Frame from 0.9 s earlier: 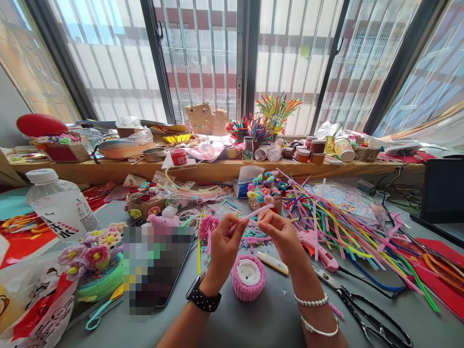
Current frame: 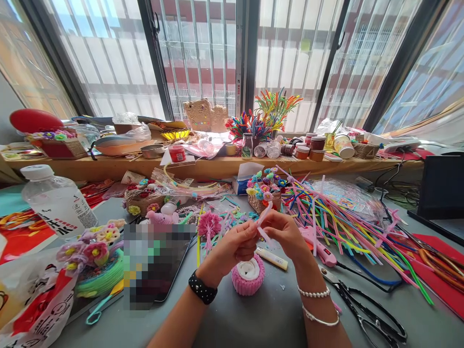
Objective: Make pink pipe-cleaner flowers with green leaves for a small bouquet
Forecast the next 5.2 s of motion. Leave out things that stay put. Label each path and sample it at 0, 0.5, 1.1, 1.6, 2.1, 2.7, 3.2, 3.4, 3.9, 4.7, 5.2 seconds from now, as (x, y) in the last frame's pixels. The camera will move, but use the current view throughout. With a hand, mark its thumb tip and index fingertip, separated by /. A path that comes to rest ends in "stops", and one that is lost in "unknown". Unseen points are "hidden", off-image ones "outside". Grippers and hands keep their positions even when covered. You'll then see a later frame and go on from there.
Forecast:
light pink pipe-cleaner petal: (261, 222) (265, 216) (260, 213) (254, 216) (250, 225) (235, 222) (230, 229) (230, 227) (244, 235) (248, 246) (250, 239)
left hand: (257, 225)/(250, 236) (261, 228)/(259, 235) (259, 227)/(259, 234) (254, 220)/(258, 229) (254, 220)/(253, 224) (233, 211)/(233, 218) (222, 209)/(224, 216) (225, 209)/(226, 215) (249, 218)/(253, 225) (247, 226)/(267, 219) (250, 226)/(255, 204)
right hand: (262, 231)/(261, 228) (260, 222)/(263, 224) (266, 212)/(266, 222) (257, 218)/(258, 222) (259, 215)/(259, 219) (257, 218)/(257, 224) (237, 234)/(242, 242) (234, 238)/(236, 245) (251, 228)/(248, 232) (250, 233)/(254, 239) (256, 228)/(257, 232)

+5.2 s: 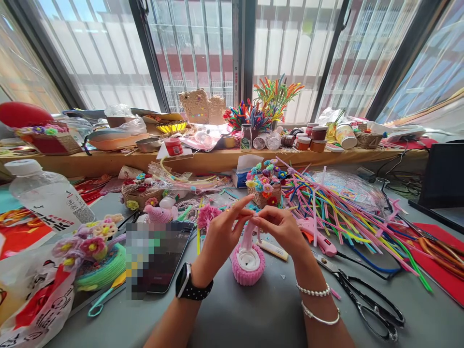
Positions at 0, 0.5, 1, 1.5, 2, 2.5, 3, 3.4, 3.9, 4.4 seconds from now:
light pink pipe-cleaner petal: (249, 232) (255, 225) (254, 219) (253, 218) (254, 218) (255, 218) (254, 232) (255, 233) (247, 221) (237, 221)
left hand: (249, 219)/(254, 197) (254, 221)/(257, 217) (256, 218)/(256, 217) (257, 218)/(263, 218) (258, 220)/(258, 234) (261, 222)/(264, 234) (258, 225)/(263, 216) (254, 219)/(262, 216) (244, 207)/(250, 205) (234, 204)/(240, 209)
right hand: (255, 221)/(256, 224) (259, 212)/(258, 215) (257, 214)/(259, 215) (255, 213)/(257, 216) (257, 212)/(255, 215) (260, 209)/(261, 218) (254, 215)/(252, 220) (254, 216)/(251, 227) (257, 215)/(252, 213) (251, 220)/(243, 218)

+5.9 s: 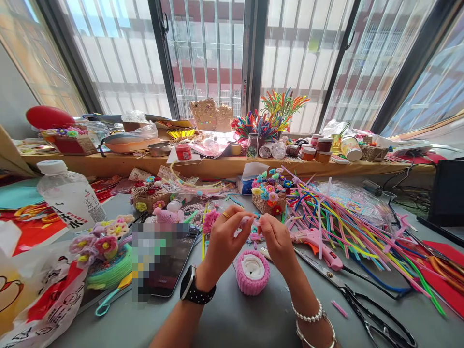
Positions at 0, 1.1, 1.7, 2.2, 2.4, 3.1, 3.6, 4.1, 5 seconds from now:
light pink pipe-cleaner petal: (245, 223) (250, 224) (247, 226) (247, 223) (250, 225) (241, 225) (253, 220) (253, 223) (257, 224)
large black-handled scissors: (355, 301) (355, 301) (355, 301) (357, 302) (358, 303) (340, 293) (290, 274) (287, 272) (285, 272)
left hand: (251, 222)/(256, 219) (252, 223)/(256, 219) (247, 213)/(250, 215) (247, 213)/(250, 213) (244, 212)/(249, 213) (244, 223)/(249, 218) (250, 229)/(254, 223) (249, 229)/(254, 224) (252, 232)/(259, 227)
right hand: (262, 219)/(262, 236) (269, 214)/(258, 234) (284, 220)/(280, 229) (376, 328)/(365, 313) (380, 322)/(371, 317) (357, 344)/(336, 321) (289, 308)/(293, 291) (283, 308)/(288, 293) (280, 309)/(282, 284)

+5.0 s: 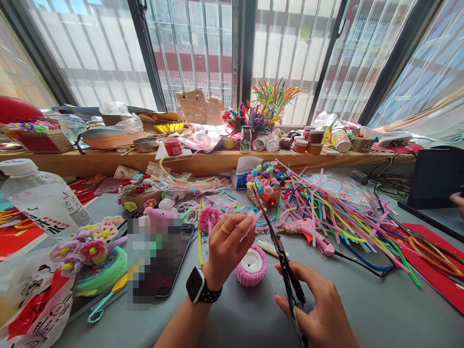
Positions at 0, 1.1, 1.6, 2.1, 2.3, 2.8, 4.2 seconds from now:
large black-handled scissors: (283, 263) (277, 259) (282, 264) (281, 264) (282, 263) (282, 258) (281, 250)
right hand: (279, 298)/(279, 274) (274, 293)/(274, 292) (323, 321)/(286, 304) (321, 328)/(281, 310) (321, 316)/(285, 303) (324, 324)/(277, 294) (316, 309)/(271, 279)

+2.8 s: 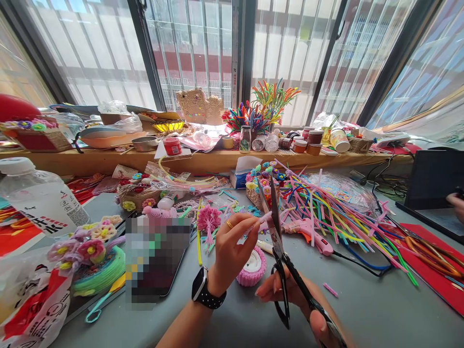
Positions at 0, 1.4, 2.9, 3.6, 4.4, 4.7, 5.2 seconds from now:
light pink pipe-cleaner petal: (259, 221) (256, 221) (251, 222) (251, 225) (246, 212) (241, 209) (255, 217)
large black-handled scissors: (281, 258) (279, 250) (334, 271) stops
left hand: (255, 227)/(262, 225) (254, 224)/(261, 222) (238, 207)/(244, 198) (245, 208)/(254, 207) (245, 208)/(252, 199) (247, 209)/(256, 204) (262, 223)/(256, 236)
right hand: (322, 324)/(275, 294) (314, 308)/(269, 278) (337, 281)/(329, 275) (262, 225)/(255, 227) (251, 210)/(248, 215) (248, 215)/(243, 218) (255, 213)/(252, 220)

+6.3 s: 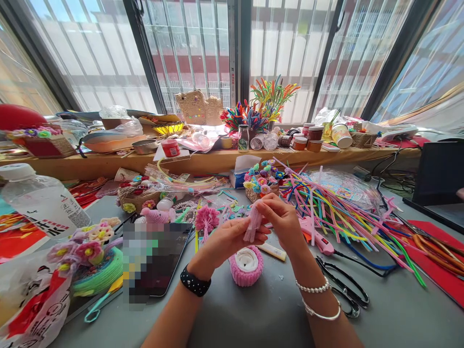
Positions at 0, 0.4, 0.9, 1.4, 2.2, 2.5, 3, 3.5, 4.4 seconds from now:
light pink pipe-cleaner petal: (254, 221) (253, 215) (251, 208) (255, 211) (253, 213) (253, 213) (252, 213) (249, 211) (242, 217)
left hand: (252, 219)/(265, 225) (254, 222)/(260, 227) (253, 221)/(257, 219) (253, 222)/(259, 223) (250, 220)/(248, 208) (247, 221)/(252, 216) (245, 219)/(245, 217) (243, 218)/(246, 217) (238, 211)/(236, 207)
right hand: (259, 205)/(254, 212) (254, 211)/(250, 215) (251, 211)/(247, 214) (250, 215)/(250, 218) (255, 210)/(256, 213) (255, 210)/(257, 215) (258, 209)/(257, 217) (259, 208)/(257, 218) (249, 217)/(248, 220)

